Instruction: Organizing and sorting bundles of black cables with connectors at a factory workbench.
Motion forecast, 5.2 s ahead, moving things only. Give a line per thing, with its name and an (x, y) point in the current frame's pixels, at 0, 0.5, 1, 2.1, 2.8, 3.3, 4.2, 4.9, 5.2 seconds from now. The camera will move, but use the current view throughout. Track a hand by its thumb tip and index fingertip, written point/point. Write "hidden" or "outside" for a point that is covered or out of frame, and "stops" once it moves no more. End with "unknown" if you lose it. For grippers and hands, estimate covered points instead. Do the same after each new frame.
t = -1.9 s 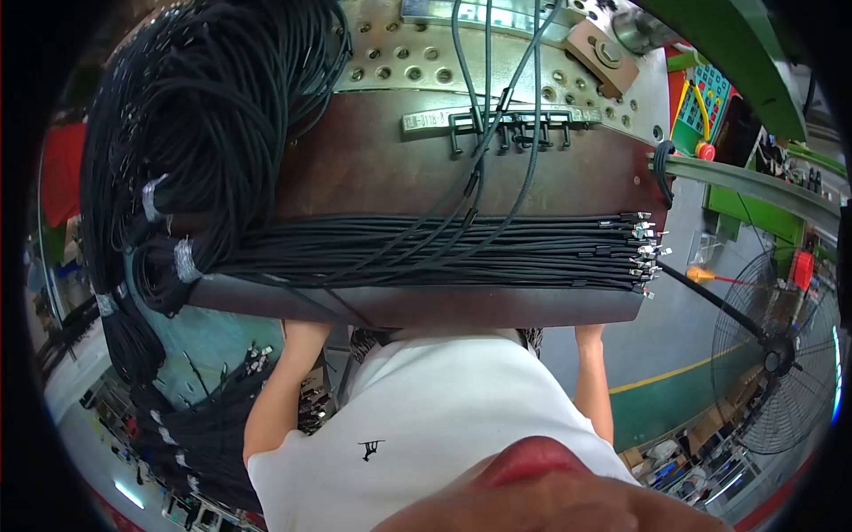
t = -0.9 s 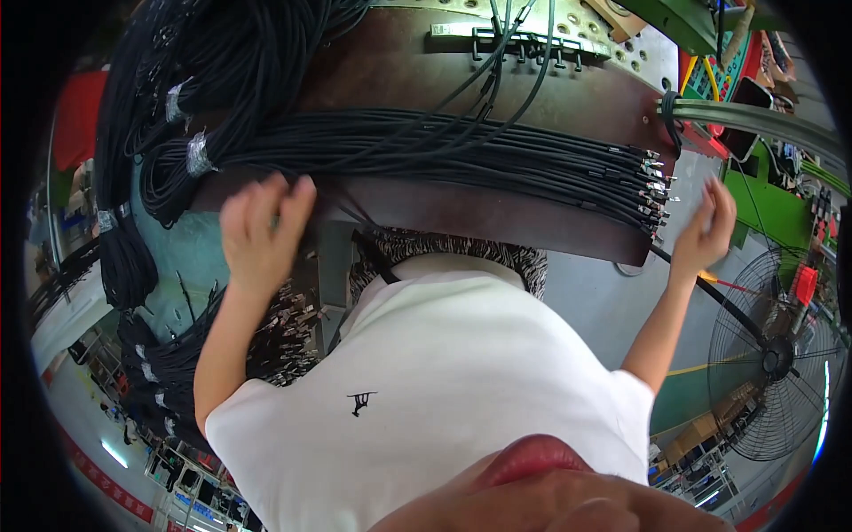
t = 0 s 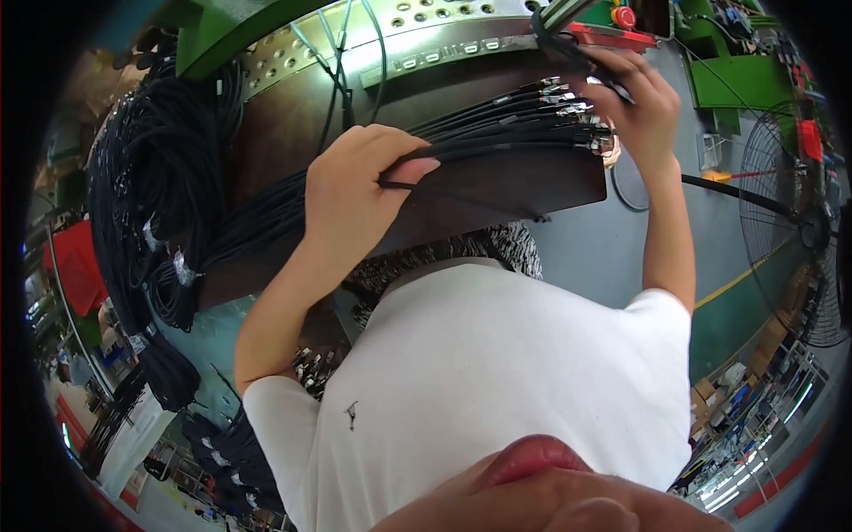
slotted metal fixture bar: (459, 52) (459, 52) (422, 66) (409, 107) (429, 102) (423, 108) (423, 108) (447, 97) (430, 102)
small bunch of black cables: (399, 176) (544, 166) (427, 203) (437, 218) (434, 230) (456, 223) (460, 216) (461, 211) (467, 204)
left hand: (426, 167)/(417, 139) (556, 174)/(554, 183) (403, 167)/(442, 179) (416, 173)/(466, 215) (378, 166)/(425, 154) (433, 158)/(470, 198) (416, 243)/(428, 261) (426, 111)/(472, 148) (459, 155)/(489, 192)
right hand: (577, 84)/(588, 47) (637, 152)/(598, 137) (458, 64)/(455, 33) (429, 115)/(408, 100) (449, 100)/(444, 93) (463, 109)/(431, 99) (535, 60)/(515, 47) (479, 106)/(475, 100) (484, 82)/(474, 68)

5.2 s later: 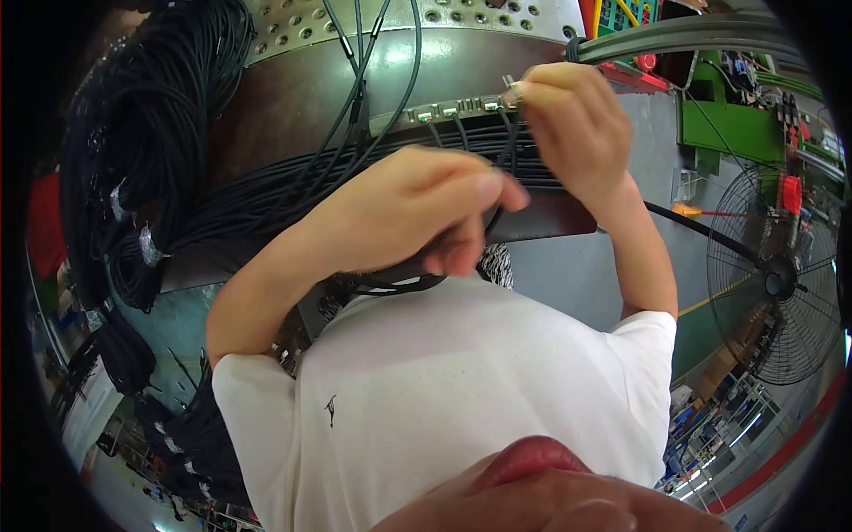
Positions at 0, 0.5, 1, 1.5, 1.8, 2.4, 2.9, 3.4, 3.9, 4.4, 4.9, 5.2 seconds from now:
slotted metal fixture bar: hidden hidden hidden outside (412, 16) (416, 35) stops
black plastic molding runner: hidden hidden hidden (406, 3) (417, 38) (429, 58) stops
small bunch of black cables: (339, 146) (339, 146) (386, 96) (353, 75) (106, 148) hidden hidden hidden hidden hidden hidden hidden
small bunch of black cables: (473, 219) (470, 225) (482, 219) (482, 219) (482, 219) (393, 94) (367, 119) (380, 115) (359, 118) stops
left hand: (493, 178)/(507, 217) (418, 115)/(435, 117) outside (374, 49)/(362, 91) unknown
right hand: (522, 102)/(522, 89) (538, 110)/(537, 106) outside outside (449, 36)/outside outside outside outside outside (544, 225)/(552, 209) (548, 219)/(554, 202) (540, 252)/(538, 239)

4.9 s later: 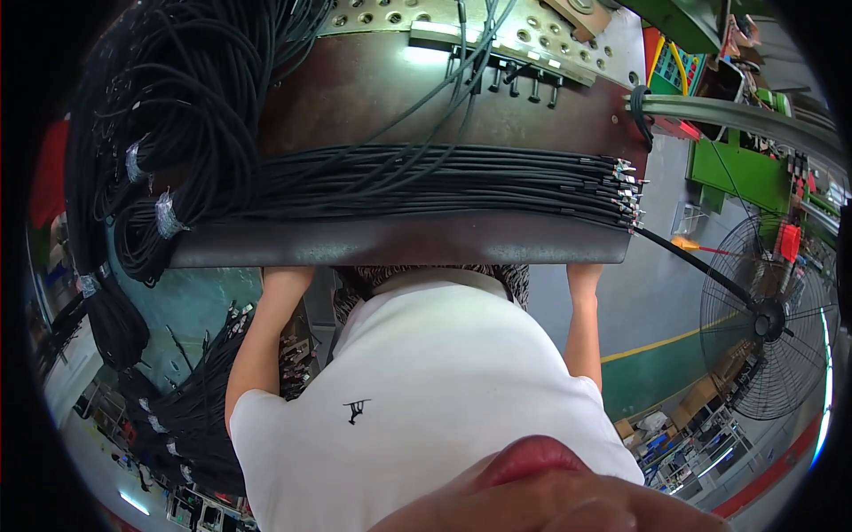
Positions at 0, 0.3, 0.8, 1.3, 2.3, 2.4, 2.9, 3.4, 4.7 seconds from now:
slotted metal fixture bar: (503, 49) (503, 49) (503, 49) (503, 49) (507, 108) (504, 128) (492, 136) (498, 136) (506, 134)
black plastic molding runner: (509, 73) (509, 73) (541, 93) hidden hidden hidden hidden hidden hidden
small bunch of black cables: hidden hidden hidden (382, 142) (476, 204) (466, 213) (462, 224) (465, 229) (491, 238)
left hand: (308, 242)/(307, 235) (363, 286)/(354, 272) (413, 190)/(409, 130) (406, 139)/(403, 118) (495, 185)/(508, 191) (481, 175)/(498, 190) (472, 169)/(487, 178) (462, 172)/(496, 195) (515, 203)/(515, 209)
right hand: (568, 239)/(575, 224) (564, 272)/(563, 259) (566, 120)/(580, 101) (577, 243)/(581, 232) (515, 103)/(520, 94) (505, 128)/(517, 111) (500, 137)/(499, 123) (500, 148)/(487, 128) (545, 143)/(544, 135)

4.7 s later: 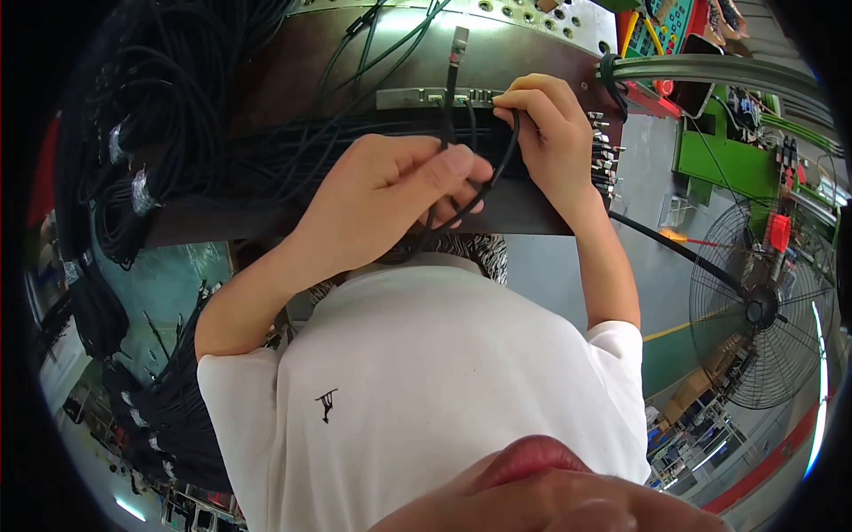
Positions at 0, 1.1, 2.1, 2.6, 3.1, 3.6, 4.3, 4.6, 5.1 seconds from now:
slotted metal fixture bar: hidden hidden hidden hidden outside (419, 13) stops
black plastic molding runner: hidden hidden hidden hidden outside (413, 24) stops
small bunch of black cables: (339, 93) (339, 93) (351, 83) (391, 59) (216, 111) (127, 58) hidden hidden hidden
small bunch of black cables: (453, 199) (460, 194) (474, 187) (475, 192) (475, 192) (475, 192) (355, 31) (369, 67) (381, 67)
left hand: (468, 149)/(476, 167) (518, 144)/(484, 209) outside outside (202, 39)/(179, 99) (111, 52)/(114, 58) outside outside outside
right hand: (511, 109)/(507, 97) (537, 111)/(528, 93) (536, 104)/(534, 85) outside outside (494, 61)/(499, 23) outside outside outside

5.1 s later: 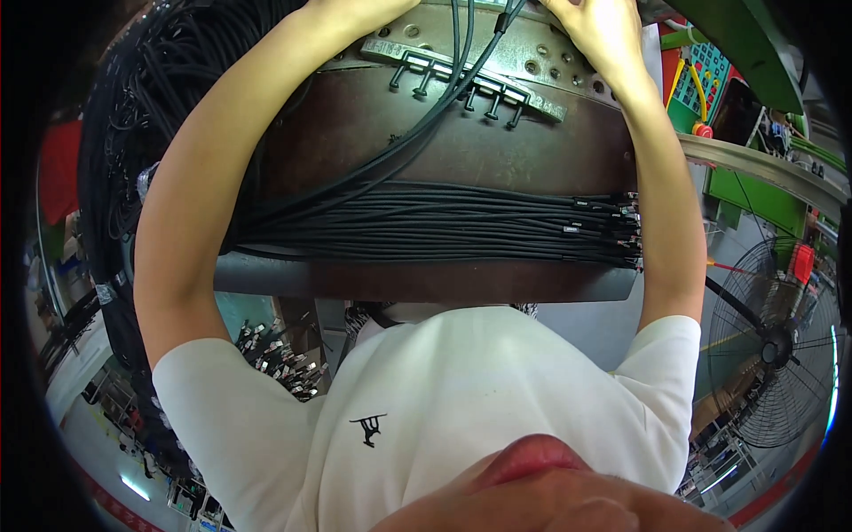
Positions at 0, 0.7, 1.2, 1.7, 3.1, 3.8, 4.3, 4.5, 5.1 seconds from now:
left hand: outside outside outside outside (415, 13)/outside (364, 288)/(363, 267) (349, 276)/(350, 273) (332, 283)/(334, 274) (304, 274)/(303, 266)
right hand: outside outside outside outside (607, 40)/(596, 24) (593, 1)/outside (615, 46)/(634, 54) (659, 222)/(656, 228) (560, 262)/(563, 258)

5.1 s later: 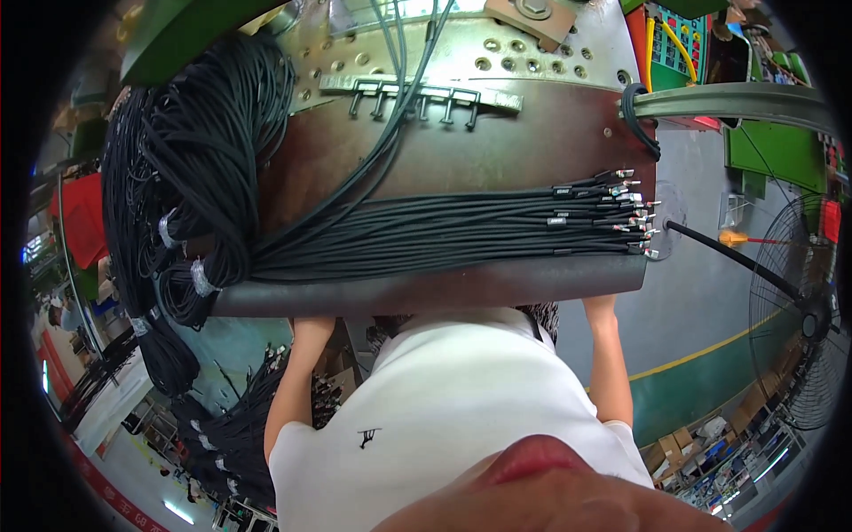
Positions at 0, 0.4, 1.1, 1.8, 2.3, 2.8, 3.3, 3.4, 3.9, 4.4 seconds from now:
slotted metal fixture bar: (422, 92) (422, 92) (422, 92) (475, 128) (499, 120) stops
black plastic molding runner: (415, 101) (415, 101) (415, 101) (472, 118) (470, 122) (485, 90) (522, 138) (563, 141) hidden hidden
left hand: (328, 297)/(326, 290) (335, 289)/(336, 278) (353, 204)/(335, 186) (406, 152)/(414, 120) (456, 219)/(458, 166) (397, 225)/(385, 173) (393, 223)/(380, 175) (390, 224)/(378, 177) (354, 215)/(350, 201) (552, 216)/(510, 228)
right hand: (577, 261)/(579, 256) (585, 252)/(587, 244) (480, 132)/(475, 77) (510, 92)/(525, 97) (667, 171)/(663, 155) (472, 112)/(490, 99) (511, 148)/(518, 121) (547, 151)/(553, 123) (672, 244)/(693, 232) (573, 256)/(578, 242)

